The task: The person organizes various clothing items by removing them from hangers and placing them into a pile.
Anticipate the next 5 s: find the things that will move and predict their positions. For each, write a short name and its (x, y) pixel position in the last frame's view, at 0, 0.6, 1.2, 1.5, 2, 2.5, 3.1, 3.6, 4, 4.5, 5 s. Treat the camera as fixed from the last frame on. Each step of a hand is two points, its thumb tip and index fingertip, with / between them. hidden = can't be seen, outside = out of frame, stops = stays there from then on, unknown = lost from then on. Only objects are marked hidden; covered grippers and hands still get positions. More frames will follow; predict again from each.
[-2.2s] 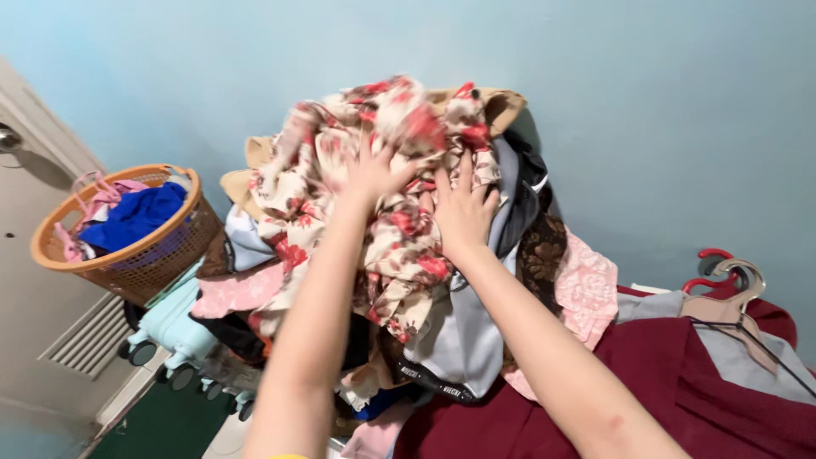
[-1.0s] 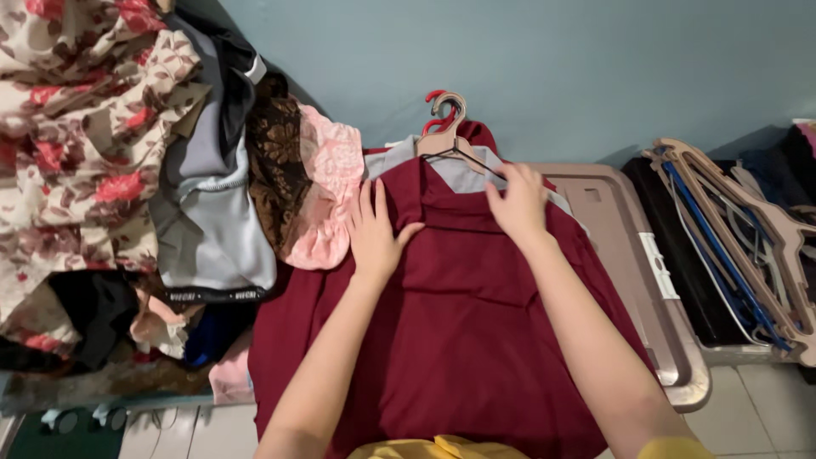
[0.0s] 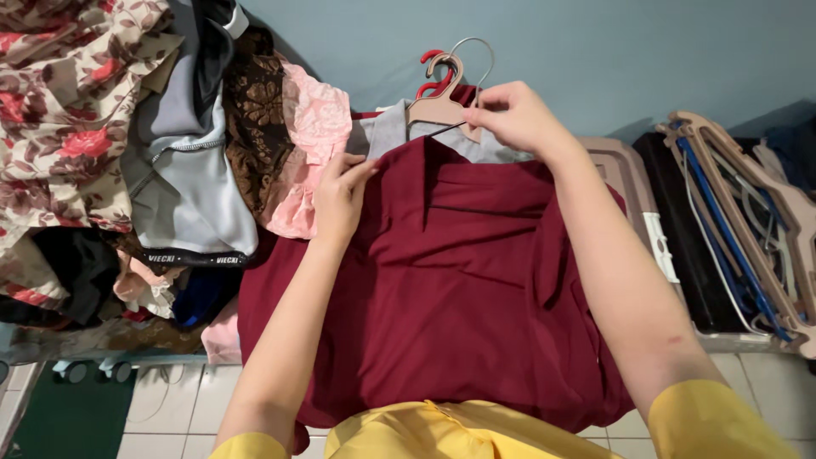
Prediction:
maroon long-sleeved shirt: (453, 280) (452, 280) (447, 288) (448, 285) (448, 285) (448, 285) (448, 285) (448, 285) (448, 285) (457, 293) (431, 298)
black wire hanger: (469, 131) (547, 158) (543, 164) (522, 135) (406, 110) (602, 140) (775, 220) (782, 230) hidden hidden hidden
left hand: (368, 173)/(371, 161) (357, 155)/(354, 154) (346, 161)/(354, 150) (326, 150)/(307, 130) (357, 137)/(303, 99) (532, 161)/(508, 103) (727, 228)/(698, 173) (734, 240)/(713, 184) (546, 220)/(556, 171) (415, 265)/(380, 208) (435, 195)/(407, 157)
right hand: (470, 116)/(477, 131) (552, 129)/(553, 143) (547, 129)/(550, 146) (545, 89)/(539, 107) (453, 73)/(441, 93) (639, 115)/(662, 120) (804, 208)/outside (810, 208)/outside (565, 211)/(580, 179) (541, 208)/(549, 199) (381, 152)/(381, 140)

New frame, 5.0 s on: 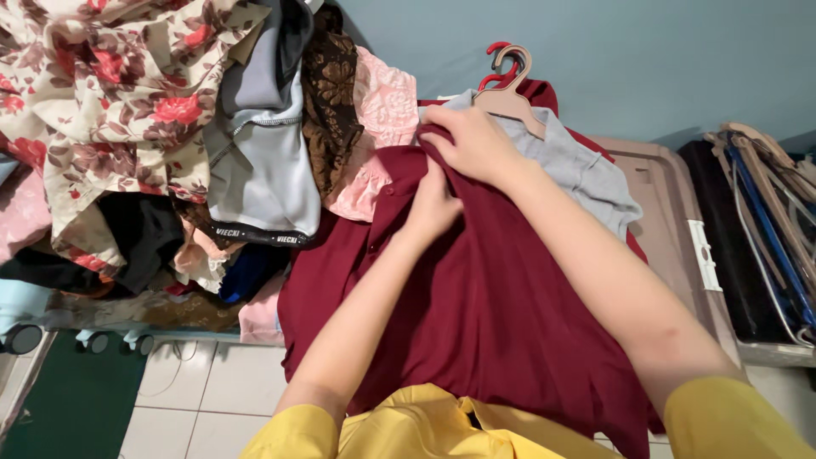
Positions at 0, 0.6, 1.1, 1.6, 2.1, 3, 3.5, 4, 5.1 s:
maroon long-sleeved shirt: (472, 293) (458, 292) (476, 278) (468, 265) (462, 239) (304, 46) outside (141, 33) (309, 118)
left hand: (474, 189)/(448, 148) (426, 148)/(429, 134) (506, 199)/(432, 128) (434, 196)/(426, 164) (524, 110)/(549, 66) outside outside outside (479, 189)/(483, 157)
right hand: (427, 139)/(427, 128) (440, 209)/(448, 162) (483, 105)/(483, 92) (513, 92)/(511, 85) (467, 175)/(488, 127) outside (169, 68)/(126, 2) (204, 99)/(172, 38) (519, 169)/(568, 141)

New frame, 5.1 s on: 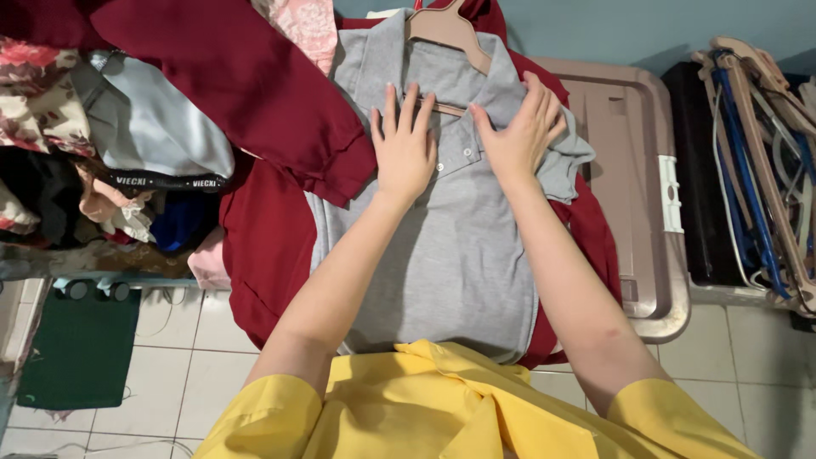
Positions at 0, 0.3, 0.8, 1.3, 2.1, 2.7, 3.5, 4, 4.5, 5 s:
gray polo shirt: (446, 223) (446, 223) (437, 225) (434, 229) (440, 227) (439, 231) (420, 239) (423, 240) (441, 234) (442, 232)
beige plastic hanger: (446, 31) (446, 31) (446, 31) (446, 31) (446, 31) (446, 31) (425, 59) (453, 82) (495, 45) (542, 69)
left hand: (428, 134)/(430, 96) (424, 137)/(430, 103) (451, 135)/(429, 114) (450, 131)/(432, 118) (473, 132)/(475, 118) (456, 117)/(444, 107) (351, 94)/(339, 62) (347, 65)/(339, 43) (342, 76)/(349, 72) (318, 70)/(319, 72)
right hand: (472, 110)/(526, 74) (476, 104)/(519, 81) (489, 105)/(524, 93) (515, 106)/(526, 99) (549, 104)/(550, 107) (497, 118)/(538, 100) (440, 65)/(458, 51) (464, 90)/(477, 101) (513, 41)/(511, 37) (557, 34)/(567, 30)

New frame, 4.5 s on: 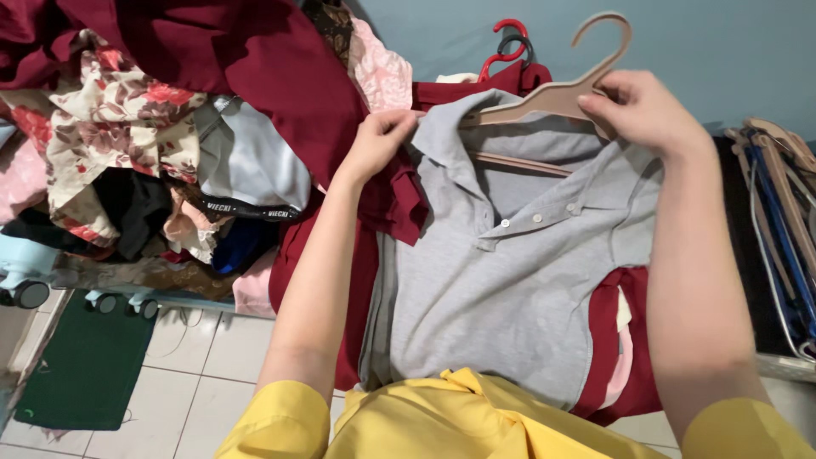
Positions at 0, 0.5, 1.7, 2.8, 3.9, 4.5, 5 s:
gray polo shirt: (497, 268) (496, 267) (492, 288) (490, 260) stops
beige plastic hanger: (564, 105) (592, 126) (604, 146) outside outside outside outside
left hand: (414, 119)/(419, 116) (392, 112)/(390, 114) (416, 122)/(412, 131) (323, 39)/(318, 21) outside/(808, 151) outside/(799, 168) (688, 166)/(692, 107)
right hand: (578, 102)/(573, 98) (606, 97)/(616, 94) (656, 91)/(650, 87) (442, 10)/outside outside outside (713, 174)/(727, 150)

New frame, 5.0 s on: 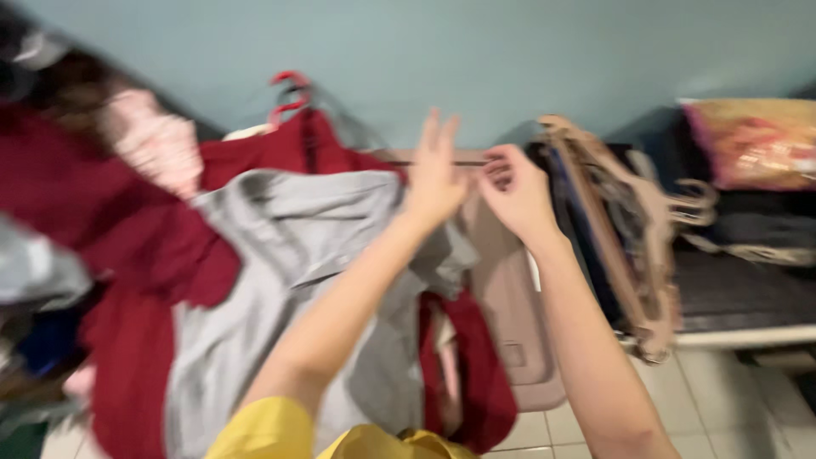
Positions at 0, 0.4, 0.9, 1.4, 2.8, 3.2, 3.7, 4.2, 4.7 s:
gray polo shirt: (312, 300) (333, 309) (352, 290) (266, 164) outside outside stops
red garment with dotted navy panel: (140, 370) (140, 370) (140, 370) (140, 370) (140, 370) (140, 370) (309, 299) (324, 293) (319, 305)
black plastic hanger: (301, 105) (301, 105) (301, 105) (301, 105) (301, 105) (301, 105) (301, 105) (360, 142) (327, 163)
left hand: (466, 174)/(448, 122) (259, 213)/(246, 202) (291, 225)/(208, 149) (169, 225)/(165, 174) outside outside (290, 208)/(258, 164) (230, 162)/(243, 139) (244, 181)/(250, 164)
right hand: (473, 180)/(487, 156) (368, 216)/(376, 181) (342, 131)/(354, 109) (328, 27)/outside outside (354, 148)/(367, 129) (387, 200)/(400, 165) (450, 176)/(459, 158) (321, 182)/(338, 170)

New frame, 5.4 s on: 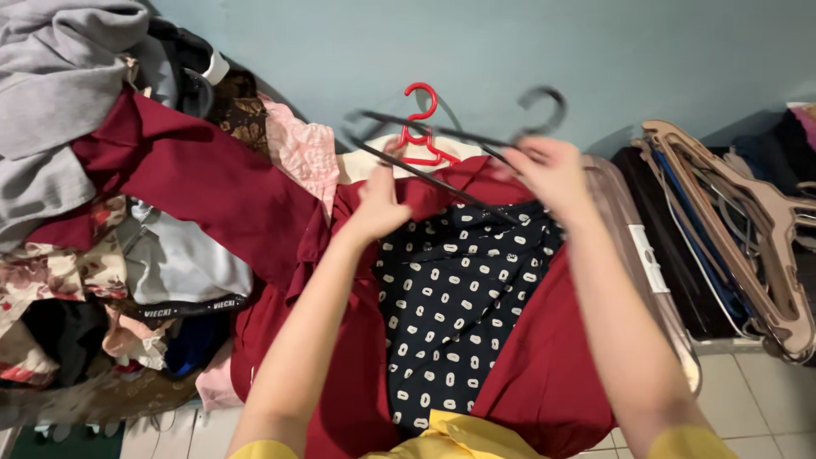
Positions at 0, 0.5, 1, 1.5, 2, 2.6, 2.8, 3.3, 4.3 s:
red garment with dotted navy panel: (446, 319) (468, 300) (468, 300) (468, 300) (468, 300) (461, 320) (455, 327) (398, 251) outside
black plastic hanger: (497, 159) (466, 109) (738, 188) (757, 207) (747, 172) (747, 172) (747, 172) (747, 172) hidden
left hand: (406, 208)/(395, 140) (431, 132)/(384, 88) (703, 202)/(672, 156) (739, 214)/(703, 173) (593, 162)/(582, 114) (420, 232)/(417, 203) (439, 207)/(443, 174) (474, 283)/(355, 200) outside
right hand: (508, 155)/(506, 161) (494, 101)/(486, 107) (762, 184)/outside (788, 205)/outside (654, 163)/(669, 123) (486, 243)/(483, 180) (445, 241)/(446, 185) (398, 27)/(393, 22) outside

